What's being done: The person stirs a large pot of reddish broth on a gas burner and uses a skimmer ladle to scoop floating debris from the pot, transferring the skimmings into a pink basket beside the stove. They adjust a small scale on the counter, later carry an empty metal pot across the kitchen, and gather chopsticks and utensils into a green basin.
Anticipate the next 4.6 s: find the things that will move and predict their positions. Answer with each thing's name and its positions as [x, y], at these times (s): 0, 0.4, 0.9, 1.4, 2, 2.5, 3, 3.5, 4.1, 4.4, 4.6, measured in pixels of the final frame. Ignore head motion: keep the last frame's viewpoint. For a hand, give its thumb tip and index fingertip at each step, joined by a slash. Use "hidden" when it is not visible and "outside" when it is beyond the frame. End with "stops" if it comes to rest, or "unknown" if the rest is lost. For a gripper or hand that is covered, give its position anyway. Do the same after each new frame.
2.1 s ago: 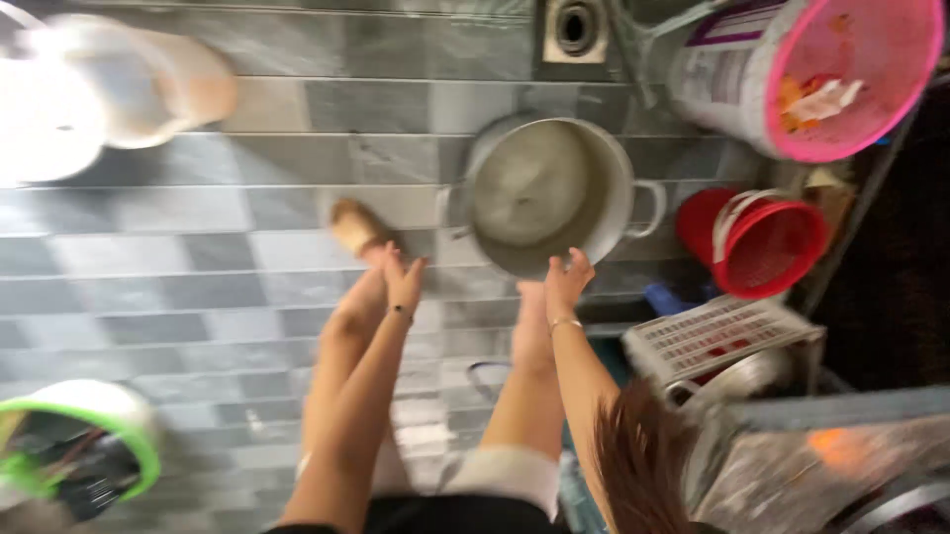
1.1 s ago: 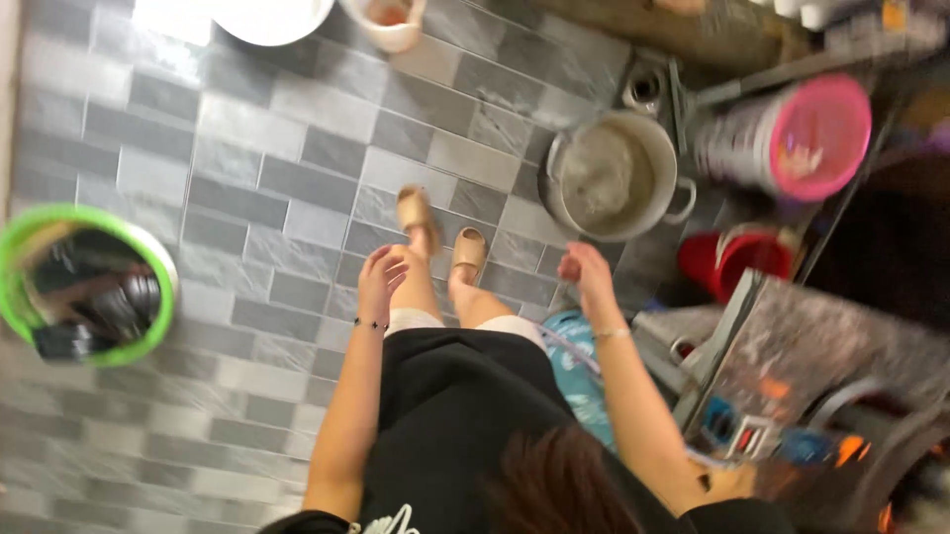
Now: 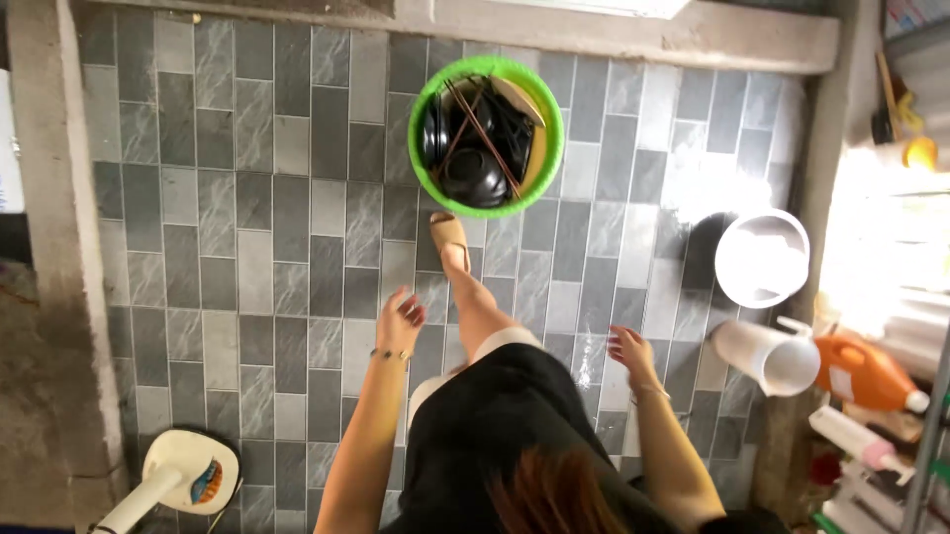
stack of black two-handled plates: [433, 133] [433, 133] [451, 126] [463, 131] [482, 199] [473, 182] [451, 138] [241, 25] outside outside outside
left hand: [399, 292]/[404, 287] [371, 215]/[372, 216] [415, 220]/[418, 220] [403, 203]/[406, 203] [426, 189]/[431, 189] [411, 177]/[420, 162] [348, 113]/[367, 115] [98, 8]/[113, 12] outside outside outside
right hand: [615, 334]/[607, 330] [451, 145]/[454, 151] [435, 136]/[451, 117] [471, 122]/[485, 109] [493, 175]/[500, 167] [507, 154]/[515, 134] [482, 100]/[484, 80] outside outside outside outside

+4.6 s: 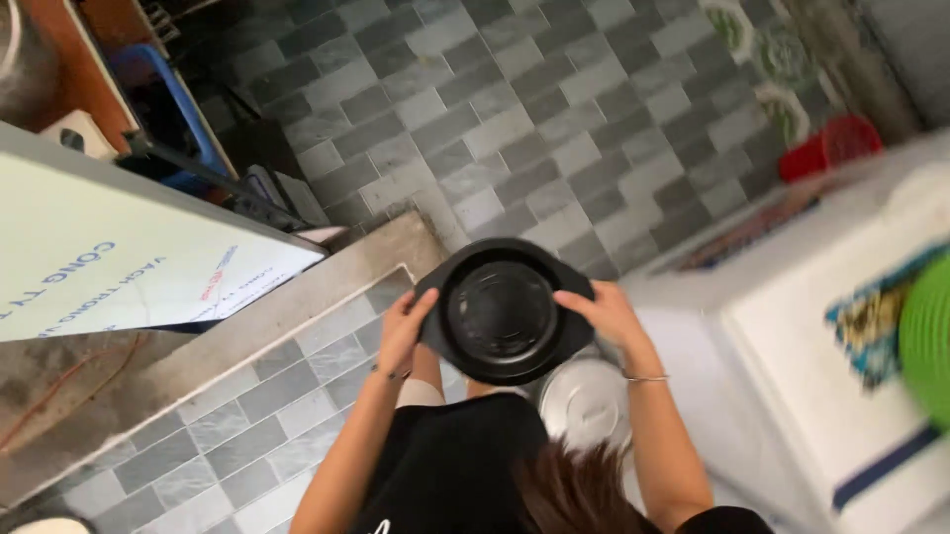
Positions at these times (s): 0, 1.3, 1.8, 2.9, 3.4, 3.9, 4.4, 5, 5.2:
stack of black two-handled plates: [502, 310] [472, 2] outside hidden hidden hidden hidden hidden hidden
left hand: [430, 299]/[430, 299] outside/[424, 5] outside unknown
right hand: [559, 298]/[561, 298] outside outside outside outside outside outside [226, 268]/[269, 310] [246, 370]/[288, 403]

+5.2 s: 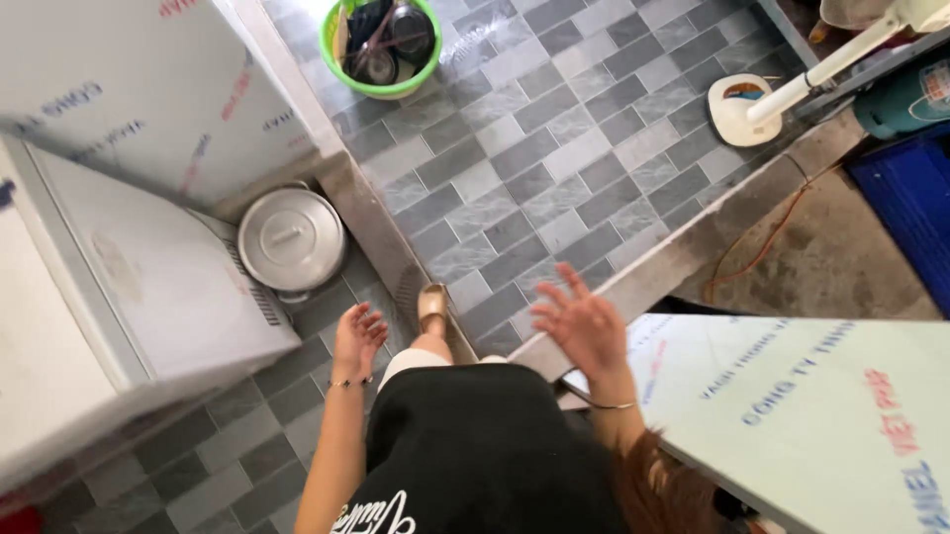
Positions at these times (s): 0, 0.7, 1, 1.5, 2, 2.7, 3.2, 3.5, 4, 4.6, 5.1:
bunch of long brown chopsticks: [374, 40] [374, 40] [374, 40] [374, 40] [374, 40] [374, 40] [394, 30] [395, 39] [389, 20] [379, 36] [364, 68]
bunch of black chopsticks: hidden [361, 25] [361, 25] [361, 25] [361, 25] [361, 25] [366, 32] [357, 30] [339, 12] [371, 55] [355, 61]
left hand: [352, 308]/[368, 307] [340, 155]/[351, 157] [356, 76]/[364, 79] [367, 2]/[373, 9] outside [358, 39]/[348, 42] [368, 46]/[358, 37] [361, 40]/[358, 35] [346, 14]/[346, 17] [373, 52]/[380, 61] [365, 66]/[367, 71]
right hand: [596, 296]/[558, 264] [601, 108]/[603, 102] outside outside outside [402, 31]/[404, 43] [375, 44]/[380, 52] [386, 47]/[387, 54] [385, 24]/[386, 32] [379, 39]/[385, 42] [398, 71]/[399, 77]

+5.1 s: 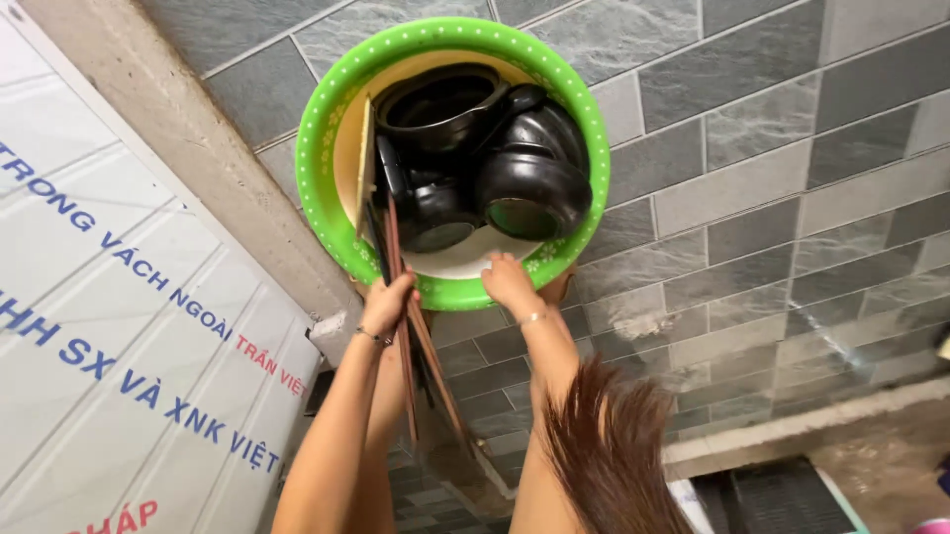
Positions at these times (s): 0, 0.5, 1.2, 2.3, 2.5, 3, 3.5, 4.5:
bunch of long brown chopsticks: [413, 319] [404, 231] [373, 229] [358, 508] outside outside outside outside
bunch of black chopsticks: [392, 289] [391, 210] [357, 215] outside outside outside outside outside
black spoons: hidden hidden hidden [633, 415] outside outside outside outside
left hand: [413, 279]/[416, 276] [411, 216]/[396, 212] [377, 200]/[353, 183] [399, 483]/[393, 458] outside outside outside outside
right hand: [483, 270]/[481, 258] [469, 246]/[470, 238] [474, 152]/[480, 157] [614, 406]/[631, 407] outside outside outside outside

